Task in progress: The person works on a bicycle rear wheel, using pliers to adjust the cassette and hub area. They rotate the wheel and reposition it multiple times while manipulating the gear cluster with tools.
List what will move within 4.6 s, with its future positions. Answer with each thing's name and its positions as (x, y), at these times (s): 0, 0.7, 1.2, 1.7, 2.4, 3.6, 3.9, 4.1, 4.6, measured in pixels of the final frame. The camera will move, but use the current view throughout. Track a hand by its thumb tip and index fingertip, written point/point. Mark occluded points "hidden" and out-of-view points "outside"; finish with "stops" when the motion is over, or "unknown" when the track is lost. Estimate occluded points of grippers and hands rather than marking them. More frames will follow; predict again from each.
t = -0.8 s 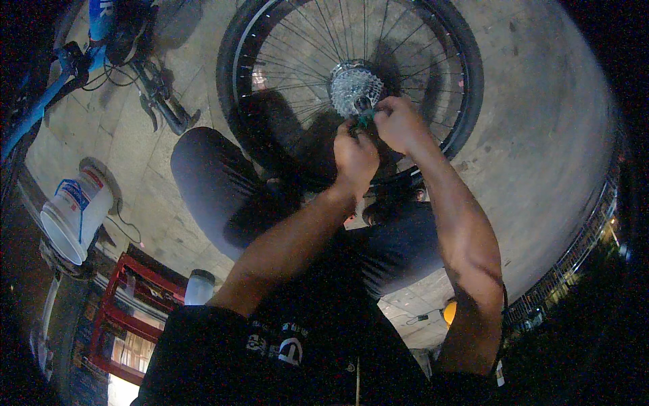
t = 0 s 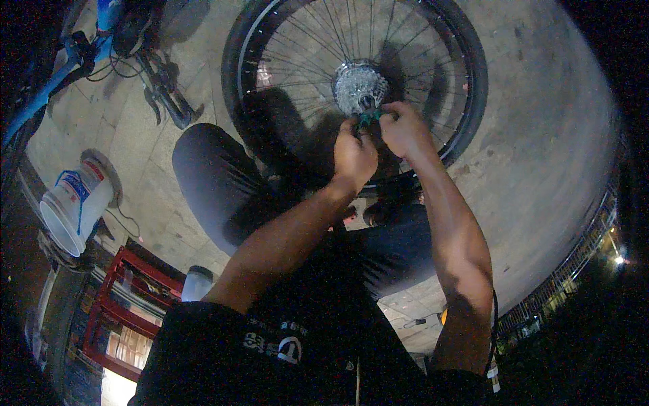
green-handled pliers: (368, 117) (367, 118) (366, 117) hidden hidden (358, 103) (358, 107) (357, 107) (365, 108)
left hand: (363, 131)/(358, 120) (359, 134)/(355, 122) (365, 136)/(358, 131) (368, 130)/(370, 129) (363, 125)/(367, 120) (357, 97)/(347, 100) (347, 102)/(342, 108) (343, 104)/(341, 107) (350, 102)/(345, 108)
right hand: (383, 115)/(387, 108) (378, 117)/(384, 108) (375, 119)/(379, 111) (362, 119)/(364, 114) (363, 115)/(361, 121) (355, 116)/(355, 117) (358, 121)/(364, 120) (359, 119)/(366, 119) (380, 123)/(377, 121)

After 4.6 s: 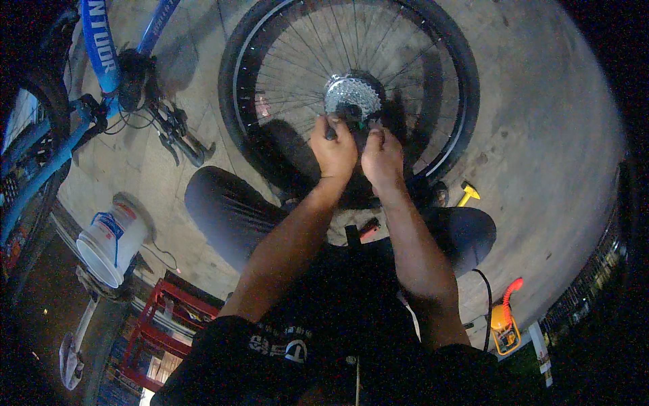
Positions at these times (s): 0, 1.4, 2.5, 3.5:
left hand: (335, 114)/(334, 120) (355, 151)/(341, 143) (348, 151)/(336, 138) (350, 151)/(339, 132)

